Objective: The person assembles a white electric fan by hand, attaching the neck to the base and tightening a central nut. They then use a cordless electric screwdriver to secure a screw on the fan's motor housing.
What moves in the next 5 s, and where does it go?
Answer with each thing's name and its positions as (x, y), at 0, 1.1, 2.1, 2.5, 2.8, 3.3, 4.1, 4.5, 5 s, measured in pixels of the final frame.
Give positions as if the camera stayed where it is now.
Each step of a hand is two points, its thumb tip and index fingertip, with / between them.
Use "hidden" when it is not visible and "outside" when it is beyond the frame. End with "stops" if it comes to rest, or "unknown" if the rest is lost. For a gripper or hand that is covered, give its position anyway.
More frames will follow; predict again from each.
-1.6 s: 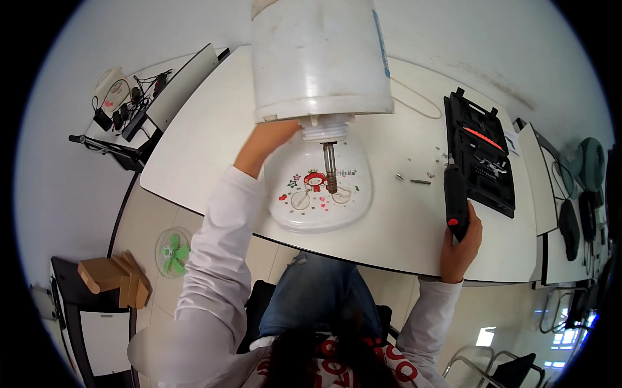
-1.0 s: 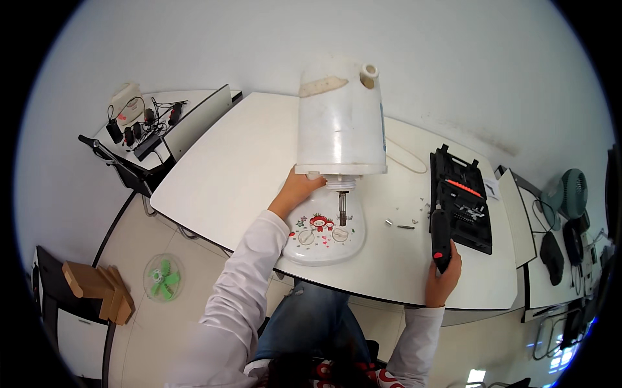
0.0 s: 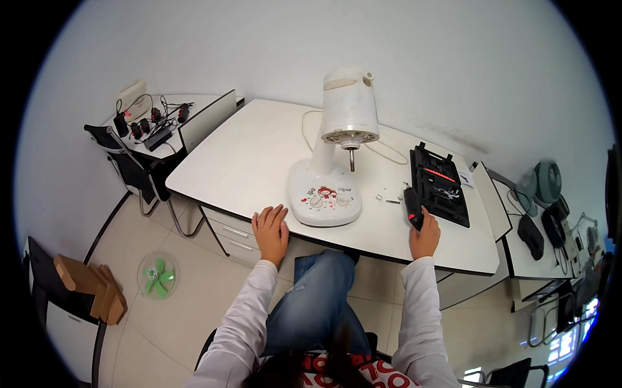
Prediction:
white electric fan body: (342, 144) (342, 144) (342, 144) (342, 144) (340, 134) (338, 129) (340, 132) (353, 129) (370, 112)
left hand: (283, 222)/(285, 209) (274, 242)/(270, 223) (270, 242)/(268, 222) (291, 158)/(318, 159) (308, 119)/(341, 123) (325, 118)/(349, 119) (326, 136)/(354, 141) (347, 163)/(366, 168) (353, 130)/(377, 134)

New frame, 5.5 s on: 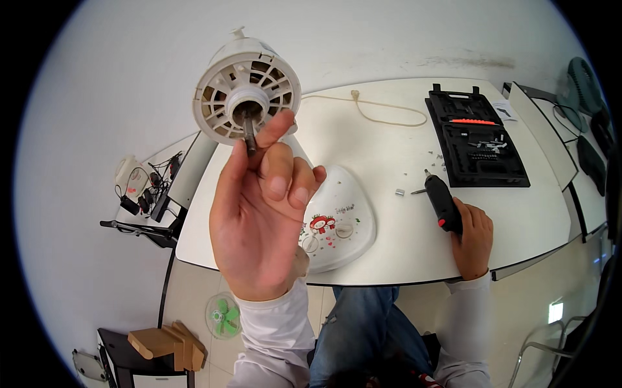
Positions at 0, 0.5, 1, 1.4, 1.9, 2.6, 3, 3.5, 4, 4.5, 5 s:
white electric fan body: (251, 112) (254, 113) (250, 96) (247, 94) (246, 95) (248, 90) (249, 85) (254, 91) (252, 94) (247, 87) (250, 94)
black and red cordless screwdriver: (442, 204) (442, 205) (444, 203) (445, 204) (448, 204) (469, 197) (442, 209) (421, 188) (379, 187) stops
short metal screwdriver bit: (426, 171) (425, 172) (425, 174) (423, 174) (423, 175) (438, 196) (446, 208) (441, 192) (441, 188) hidden hidden
left hand: (239, 149)/(286, 108) (240, 147)/(276, 138) (224, 115)/(276, 95) (220, 117)/(273, 104) (216, 120)/(266, 115) (205, 122)/(249, 96) (202, 123)/(229, 102) (197, 140)/(203, 117) (200, 129)/(197, 124) (207, 129)/(240, 102) (236, 114)/(241, 119)
right hand: (458, 230)/(459, 200) (459, 229)/(458, 200) (459, 229)/(457, 201) (458, 229)/(457, 201) (458, 230)/(456, 202) (485, 231)/(497, 202) (472, 271)/(478, 235) (451, 268)/(457, 226) (446, 158)/(445, 151) (438, 157)/(440, 156) (324, 70)/(318, 60)

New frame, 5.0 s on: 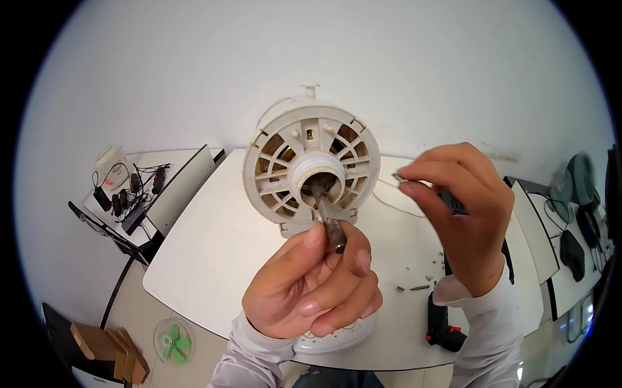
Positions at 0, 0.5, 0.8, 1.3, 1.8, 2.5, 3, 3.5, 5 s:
white electric fan body: (314, 179) (312, 176) (311, 173) (311, 173) (311, 173) (312, 171) (312, 170) (315, 171) (305, 170)
small silver screw: (398, 178) (361, 172) (360, 171) (361, 171) (362, 169) (359, 171) (356, 170) (356, 169) (350, 164)
left hand: (308, 220)/(346, 260) (312, 223)/(380, 265) (316, 222)/(382, 267) (329, 229)/(370, 274) (317, 222)/(378, 274) (313, 227)/(371, 277) (307, 224)/(365, 279) (314, 227)/(374, 276) (331, 223)/(375, 265)
right hand: (410, 186)/(414, 176) (380, 184)/(385, 175) (377, 177)/(385, 173) (381, 178)/(384, 171) (371, 175)/(382, 171) (373, 181)/(377, 170) (371, 178)/(378, 170) (364, 175)/(370, 173) (355, 160)/(354, 126)

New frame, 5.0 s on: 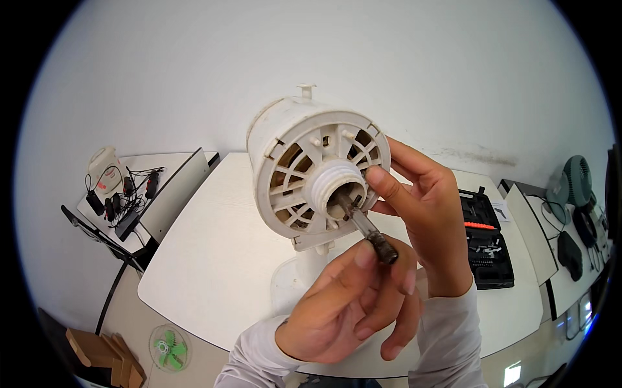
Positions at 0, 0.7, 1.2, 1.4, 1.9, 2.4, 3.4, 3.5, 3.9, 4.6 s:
white electric fan body: (321, 179) (327, 184) (330, 184) (330, 183) (333, 188) (332, 206) (337, 255) (337, 254) (340, 253) (341, 266)
small silver screw: (365, 173) (367, 176) (371, 177) (371, 177) (376, 182) (373, 200) hidden hidden hidden hidden
left hand: (353, 239)/(404, 283) (368, 241)/(425, 273) (371, 239)/(432, 266) (370, 240)/(431, 266) (369, 248)/(429, 280) (368, 272)/(417, 300) (368, 313)/(396, 330) (368, 312)/(396, 329) (348, 286)/(380, 271) (355, 263)/(394, 242)
right hand: (373, 168)/(367, 132) (378, 175)/(371, 140) (382, 177)/(375, 139) (381, 180)/(376, 140) (403, 175)/(384, 149) (386, 203)/(382, 159) (384, 249)/(395, 209) (384, 248)/(396, 208) (389, 255)/(397, 215) (422, 255)/(429, 226)

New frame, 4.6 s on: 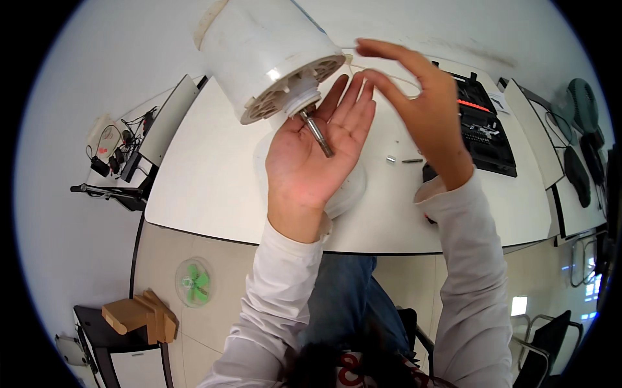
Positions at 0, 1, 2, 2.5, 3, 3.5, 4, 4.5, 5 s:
black and red cordless screwdriver: (430, 177) (430, 177) (435, 203) (431, 208) (415, 226) (412, 227) (412, 228) (413, 228) (409, 215)
long metal screwdriver bit: (412, 161) (412, 161) (412, 161) (412, 161) (408, 161) (397, 161) (393, 168) (393, 166) (388, 154)
short metal screwdriver bit: hidden (423, 153) (422, 153) (416, 139) hidden hidden hidden hidden hidden
right hand: (368, 76)/(367, 46) (422, 151)/(427, 159) (420, 143)/(417, 155) (415, 124)/(409, 134) (418, 162)/(419, 157) (404, 164)/(392, 154) (398, 167)/(391, 165) (407, 174)/(394, 166) (408, 243)/(425, 196)

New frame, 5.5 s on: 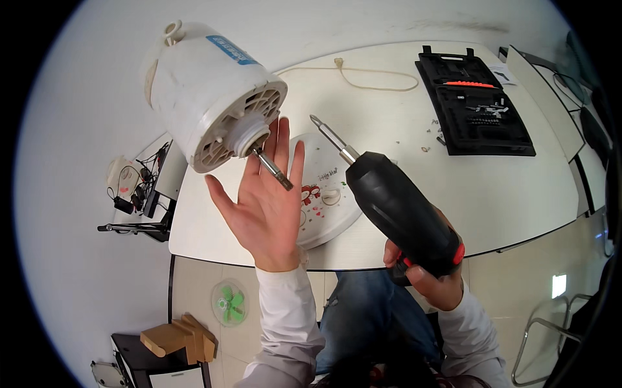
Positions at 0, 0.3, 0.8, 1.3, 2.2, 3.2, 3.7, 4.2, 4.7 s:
white electric fan body: (233, 126) (229, 120) (229, 117) (230, 119) hidden (227, 119) (221, 106) (207, 86) (201, 81)
black and red cordless screwdriver: (403, 213) (371, 203) (373, 209) (360, 204) (352, 205) (353, 203) (343, 193) (321, 172) (313, 165)
long metal screwdriver bit: (327, 132) (291, 125) (297, 123) (284, 124) (277, 126) (280, 120) (266, 103) (245, 76) (238, 69)
left hand: (210, 172)/(259, 126) (194, 157)/(248, 107) (194, 150)/(245, 104) (195, 152)/(246, 106) unknown
right hand: (401, 276)/(397, 201) (370, 265)/(371, 185) (368, 272)/(371, 194) (357, 263)/(359, 187) (349, 268)/(353, 188) (346, 269)/(354, 188) (337, 263)/(347, 179) (317, 239)/(331, 149) (302, 232)/(322, 142)

